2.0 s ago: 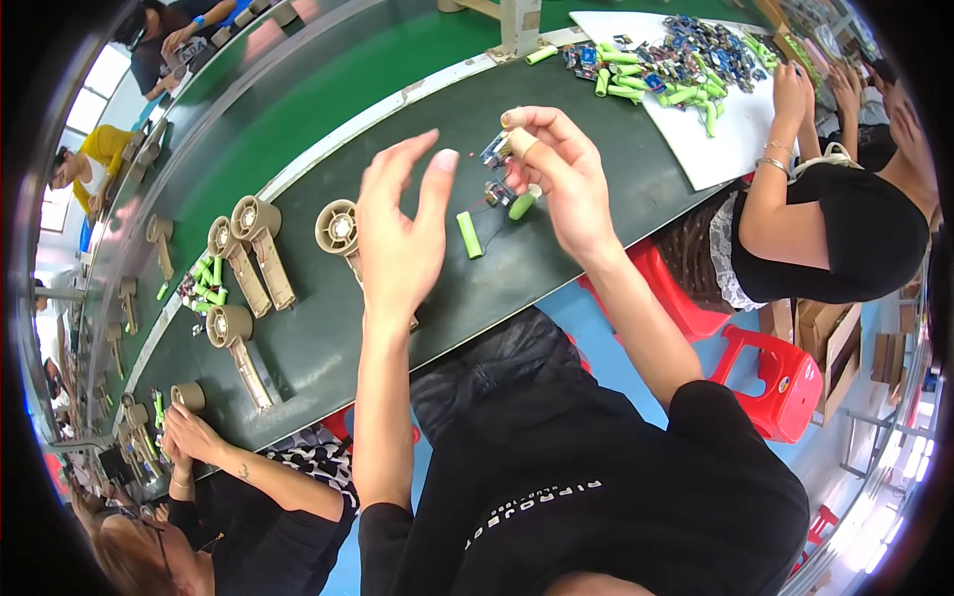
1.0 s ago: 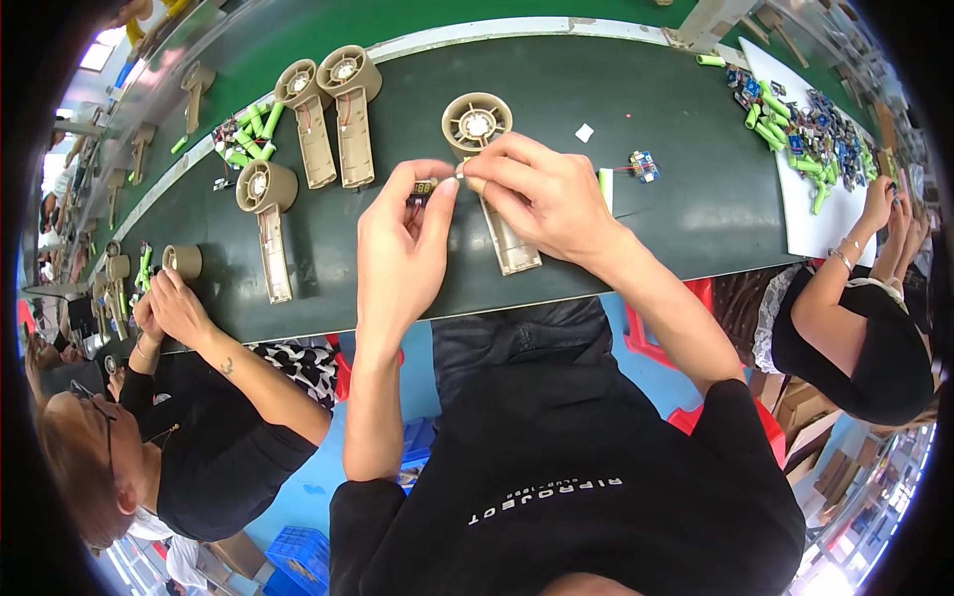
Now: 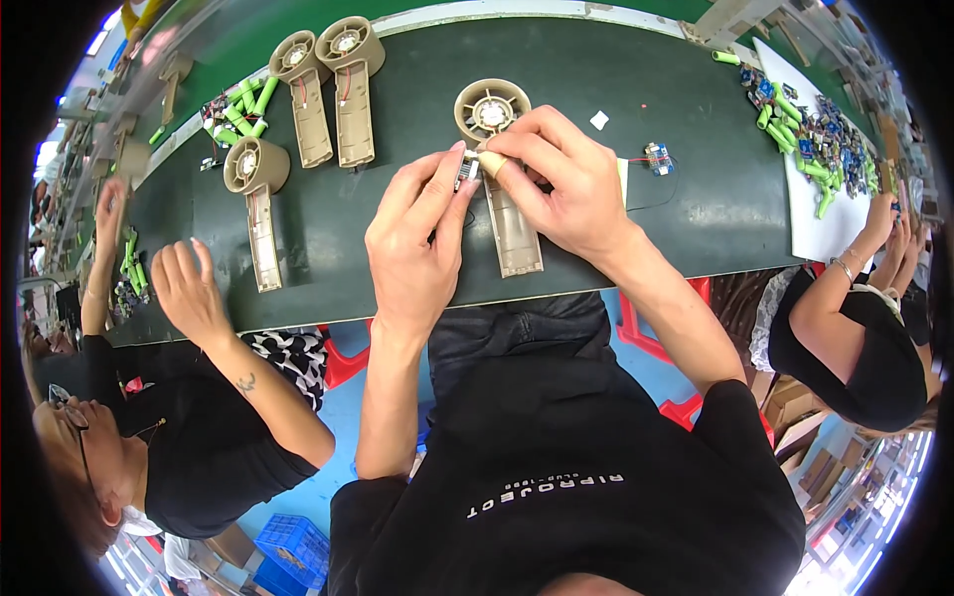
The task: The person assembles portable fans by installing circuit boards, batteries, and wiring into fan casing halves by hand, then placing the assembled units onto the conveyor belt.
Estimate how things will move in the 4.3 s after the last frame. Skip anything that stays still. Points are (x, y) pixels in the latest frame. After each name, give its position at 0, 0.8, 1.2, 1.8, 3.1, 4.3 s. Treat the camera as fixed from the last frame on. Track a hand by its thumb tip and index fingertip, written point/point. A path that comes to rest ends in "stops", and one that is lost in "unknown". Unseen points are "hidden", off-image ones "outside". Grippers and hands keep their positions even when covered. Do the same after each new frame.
tan fan casing half: (504, 201) (490, 144) outside outside stops
tan fan casing half: hidden outside outside outside (515, 200) (515, 200)
circuit board with wired green battery: (467, 168) (448, 118) outside outside stops
circuit board with wired green battery: (657, 158) (657, 158) (657, 158) (657, 158) (467, 137) (445, 165)
left hand: (465, 185)/(462, 146) (474, 142)/(474, 110) outside outside (460, 161)/(463, 106) (469, 159)/(479, 157)
right hand: (494, 161)/(494, 150) (520, 161)/(533, 112) outside outside (503, 217)/(491, 136) (501, 171)/(500, 150)

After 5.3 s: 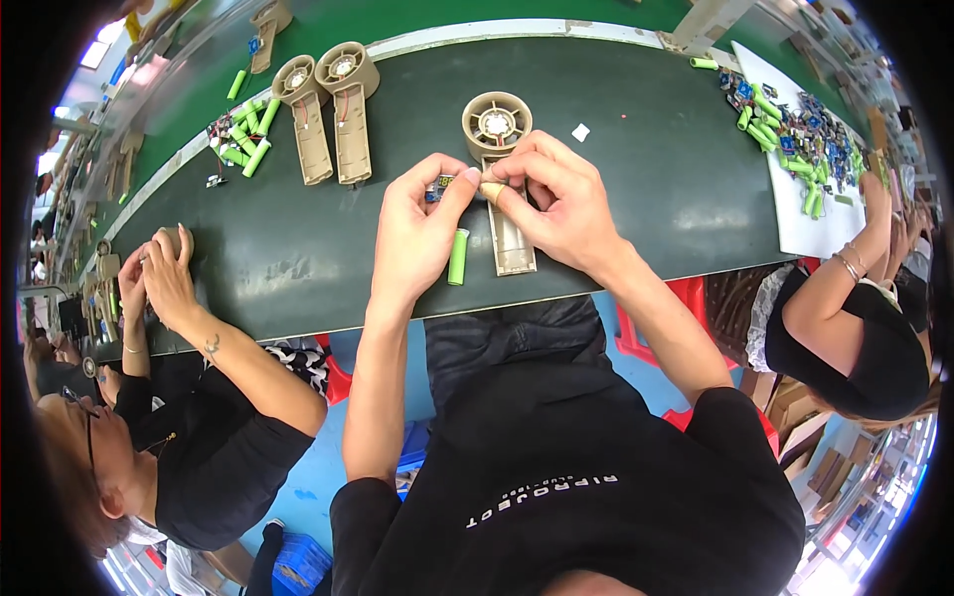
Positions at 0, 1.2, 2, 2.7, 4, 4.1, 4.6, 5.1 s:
tan fan casing half: hidden hidden hidden hidden outside outside (534, 137) (526, 190)
circuit board with wired green battery: (440, 189) (468, 184) (469, 188) (472, 191) outside outside outside outside
bunch of circuit boards and green batteries: hidden hidden hidden hidden hidden hidden (759, 100) (654, 118)
left hand: (475, 175)/(478, 185) (465, 199)/(463, 168) (471, 209)/(465, 181) (471, 211)/(470, 182) (321, 7)/(310, 1) outside (528, 100)/(490, 47) (531, 160)/(515, 96)
right hand: (495, 190)/(494, 171) (493, 184)/(492, 171) (499, 191)/(492, 177) (502, 184)/(497, 176) outside outside (674, 65)/(671, 61) (656, 116)/(654, 91)

